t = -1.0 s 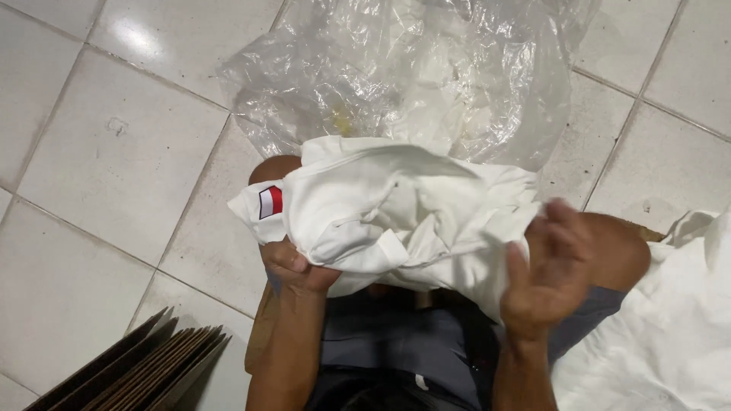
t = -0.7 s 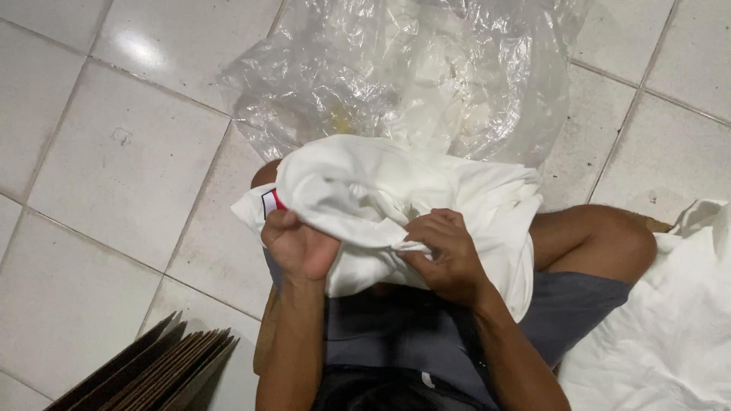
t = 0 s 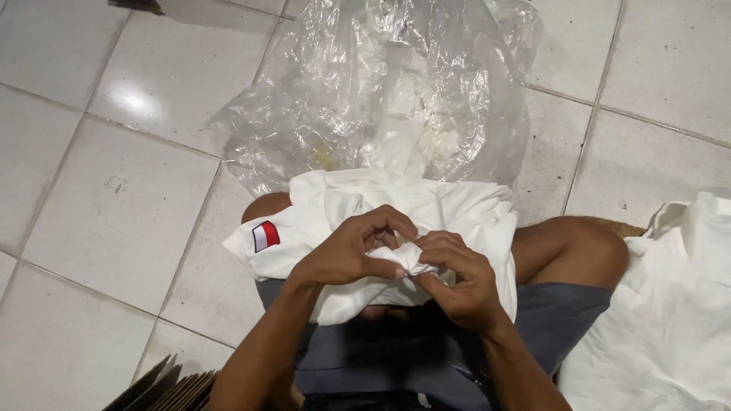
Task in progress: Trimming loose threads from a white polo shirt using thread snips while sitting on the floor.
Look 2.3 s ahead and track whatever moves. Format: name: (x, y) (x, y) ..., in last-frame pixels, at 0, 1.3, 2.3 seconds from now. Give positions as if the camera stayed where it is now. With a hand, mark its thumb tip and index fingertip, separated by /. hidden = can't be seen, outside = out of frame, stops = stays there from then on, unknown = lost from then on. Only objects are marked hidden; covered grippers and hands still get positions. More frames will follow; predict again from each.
left hand: (406, 274)/(413, 240) (415, 269)/(419, 241) (430, 266)/(432, 277)
right hand: (411, 271)/(417, 266) (461, 252)/(460, 260) (450, 278)/(446, 284)

